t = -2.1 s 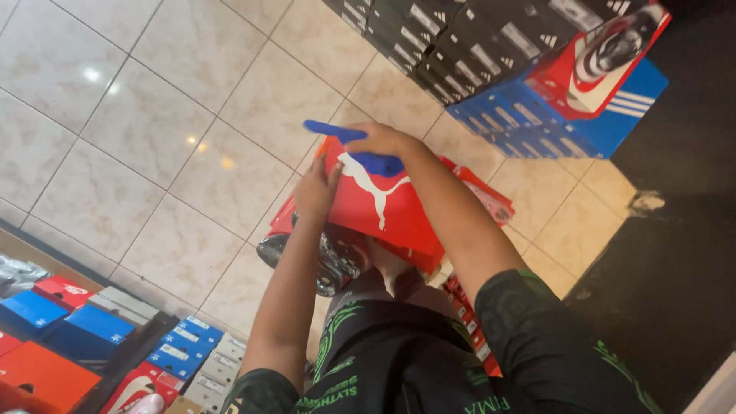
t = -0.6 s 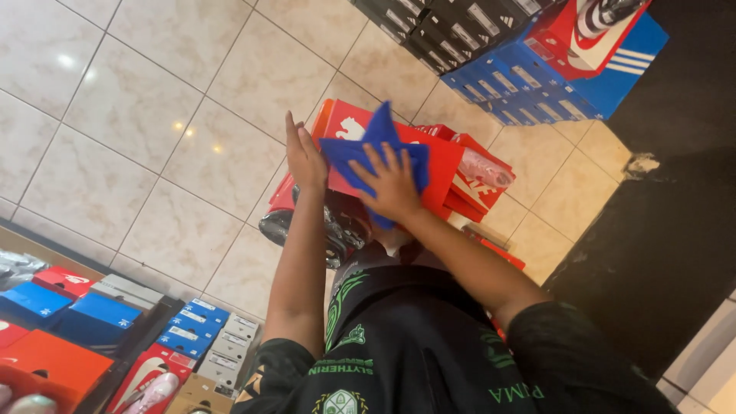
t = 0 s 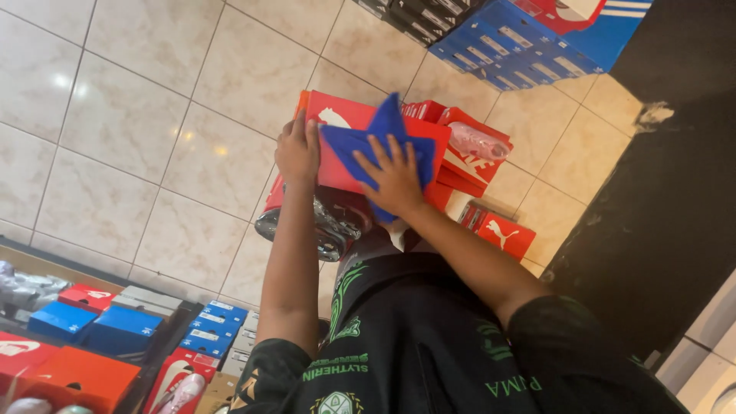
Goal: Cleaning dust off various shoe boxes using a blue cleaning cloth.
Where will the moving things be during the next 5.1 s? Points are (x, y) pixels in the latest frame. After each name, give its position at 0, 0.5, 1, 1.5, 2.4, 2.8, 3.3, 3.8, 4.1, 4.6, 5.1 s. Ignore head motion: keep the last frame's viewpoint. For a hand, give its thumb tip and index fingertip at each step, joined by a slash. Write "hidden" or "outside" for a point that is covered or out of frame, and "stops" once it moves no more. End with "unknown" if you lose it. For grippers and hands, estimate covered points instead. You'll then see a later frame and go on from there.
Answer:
blue cleaning cloth: (382, 152) (385, 158) (433, 149) (430, 164) (426, 178) (436, 149) (395, 156) (309, 136) (319, 122) (301, 178) (301, 151)
red Puma shoe box: (375, 147) (359, 151) (359, 151) (363, 155) (362, 153) (362, 152) (358, 150) (367, 147) (371, 157) stops
left hand: (312, 121)/(302, 110) (308, 121)/(290, 106) (328, 123)/(291, 108) (331, 126)/(294, 113) (327, 126)/(291, 116) (329, 126)/(291, 114) (322, 121)/(290, 107) (356, 157)/(344, 128) (312, 99)/(297, 92) (293, 152)/(293, 146) (292, 127)/(299, 132)
right hand: (363, 181)/(355, 151) (361, 185)/(357, 156) (436, 137)/(439, 119) (429, 150)/(425, 151) (424, 165)/(421, 171) (436, 130)/(434, 143) (362, 179)/(384, 146) (363, 139)/(364, 110) (350, 167)/(363, 120) (352, 171)/(365, 126) (350, 170)/(364, 126)

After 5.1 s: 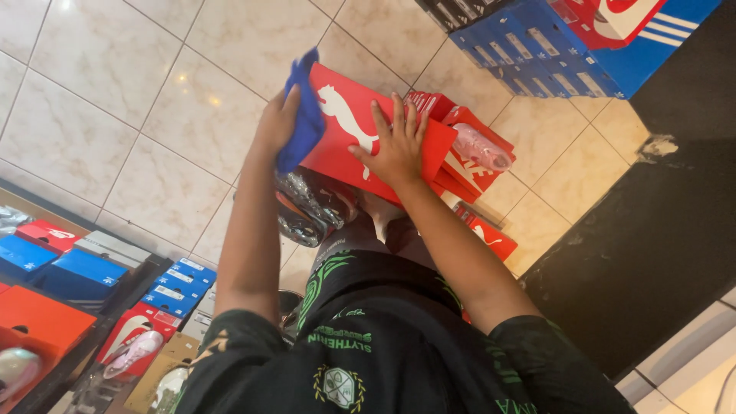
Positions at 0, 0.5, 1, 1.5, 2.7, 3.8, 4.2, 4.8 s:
blue cleaning cloth: (302, 115) (318, 80) (284, 136) (343, 191) (333, 171) (344, 202) (403, 121) (411, 31)
red Puma shoe box: (374, 136) (376, 138) (364, 134) (341, 133) (348, 132) (348, 124) (370, 105) (382, 108)
left hand: (297, 86)/(304, 94) (314, 52)/(318, 55) (259, 116)/(253, 118) (335, 183)/(310, 173) (334, 165)/(316, 160) (333, 193)/(338, 191) (388, 132)/(385, 96) (434, 47)/(434, 8)
right hand: (350, 146)/(373, 102) (350, 148)/(375, 102) (350, 145)/(380, 98) (346, 132)/(381, 87) (351, 130)/(389, 91) (364, 115)/(389, 79) (490, 145)/(460, 118) (461, 149)/(462, 141)

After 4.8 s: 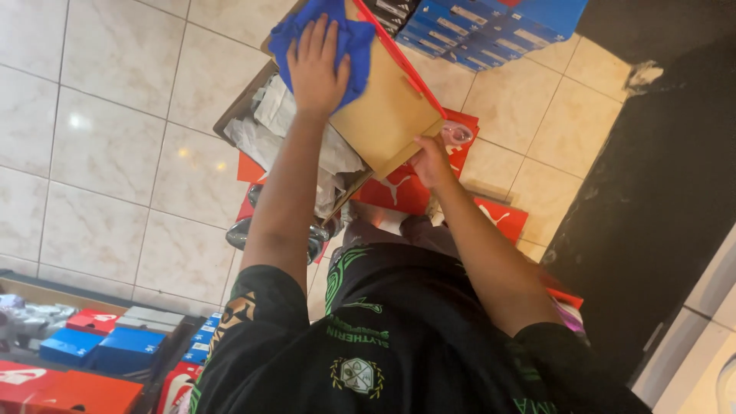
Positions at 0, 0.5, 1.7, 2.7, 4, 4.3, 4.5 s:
blue cleaning cloth: (324, 48) (333, 43) (400, 99) (372, 71) (388, 100) (337, 51) (339, 68)
red Puma shoe box: (328, 124) (332, 113) (343, 121) (343, 125) (341, 131) stops
left hand: (350, 55)/(337, 22) (368, 68)/(359, 27) (416, 135)/(425, 103) (387, 120)/(394, 94) (395, 142)/(405, 118) (354, 89)/(355, 63) (349, 106)/(355, 82)
right hand: (412, 136)/(411, 129) (415, 145)/(414, 120) (433, 149)/(426, 133) (430, 157)/(422, 140) (433, 152)/(425, 134) (429, 158)/(428, 132) (422, 163)/(425, 139)

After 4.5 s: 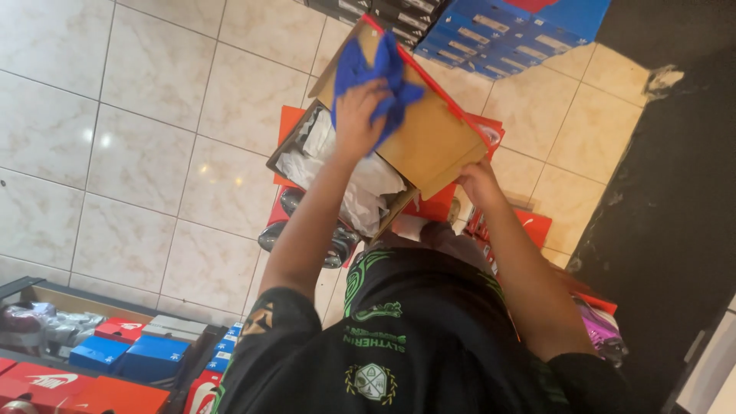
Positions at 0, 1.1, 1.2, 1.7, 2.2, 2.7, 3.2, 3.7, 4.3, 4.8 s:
blue cleaning cloth: (375, 83) (278, 196) (280, 193) (419, 251) (550, 272) (521, 259) (524, 256) (521, 261) (449, 227) (424, 225)
red Puma shoe box: (370, 144) (353, 178) (354, 178) (540, 227) (659, 255) (607, 243) (595, 240) (590, 223) stops
red Puma shoe box: (432, 204) (432, 204) (432, 204) (432, 204) (432, 204) (432, 204) (432, 204) (432, 204) (432, 204) (449, 203)
left hand: (384, 118)/(390, 96) (296, 160)/(279, 150) (289, 158)/(274, 155) (435, 213)/(427, 210) (561, 241)/(549, 240) (538, 236)/(520, 240) (541, 241)/(522, 242) (533, 243)/(522, 243) (447, 209)/(438, 204) (424, 205)/(409, 203)
right hand: (455, 170)/(457, 147) (391, 217)/(414, 189) (389, 207)/(417, 188) (537, 235)/(546, 220) (659, 272)/(665, 255) (616, 241)/(612, 237) (603, 244)/(606, 238) (570, 221)/(570, 217) (537, 209)/(534, 198) (478, 216)/(485, 206)

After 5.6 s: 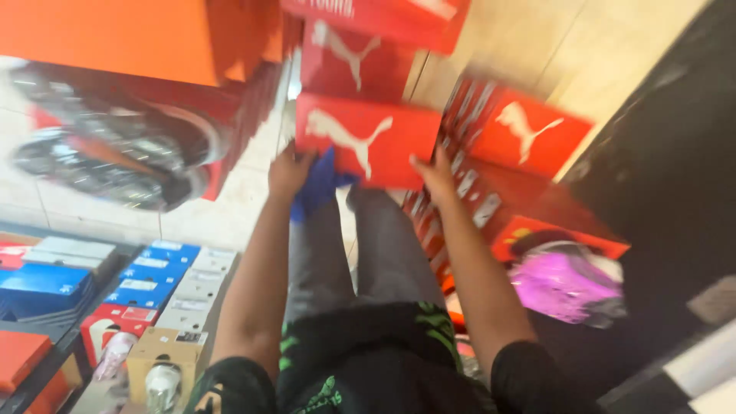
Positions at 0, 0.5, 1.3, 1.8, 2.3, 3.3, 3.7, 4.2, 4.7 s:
blue cleaning cloth: (319, 184) (231, 275) outside outside outside hidden outside outside outside
red Puma shoe box: (366, 140) (321, 205) outside outside outside outside outside outside outside
left hand: (316, 149)/(298, 141) (221, 215)/(179, 156) outside outside outside outside outside outside outside
right hand: (402, 155)/(430, 137) (445, 161)/(463, 121) outside outside outside outside outside outside outside

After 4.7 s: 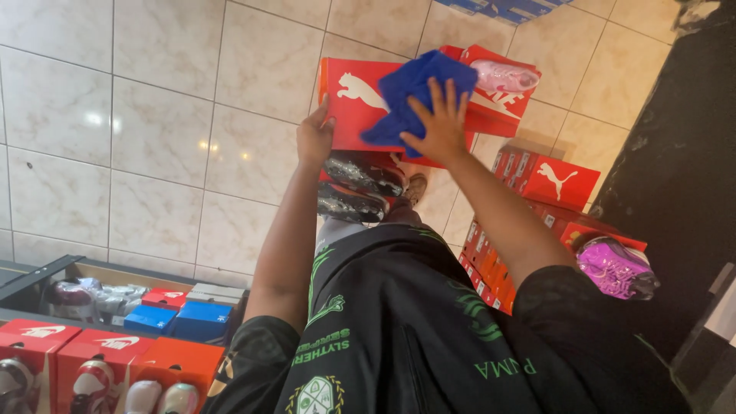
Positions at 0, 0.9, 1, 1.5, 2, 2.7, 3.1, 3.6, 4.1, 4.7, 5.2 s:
blue cleaning cloth: (421, 98) (358, 83) (358, 95) (362, 80) (399, 75) (329, 61) (406, 64) (320, 64) (345, 64) (430, 69) (323, 69)
red Puma shoe box: (393, 106) (394, 107) (395, 106) (398, 108) (391, 105) (380, 109) (385, 103) (382, 110) (384, 110) (386, 104) (380, 115)
left hand: (334, 121)/(331, 96) (332, 119)/(325, 106) (333, 120)/(331, 102) (330, 118)/(329, 103) (326, 118)/(323, 96) (320, 115)/(315, 94) (320, 117)/(315, 92) (319, 117)/(316, 92) (317, 116)/(314, 93) (313, 115)/(313, 92) (309, 121)/(309, 96)
right hand: (400, 135)/(403, 98) (346, 112)/(344, 77) (350, 134)/(341, 104) (353, 103)/(349, 67) (380, 94)/(385, 57) (325, 61)/(337, 49) (395, 81)/(396, 66) (326, 72)/(326, 46) (349, 71)/(353, 57) (427, 70)/(431, 65) (326, 73)/(331, 41)

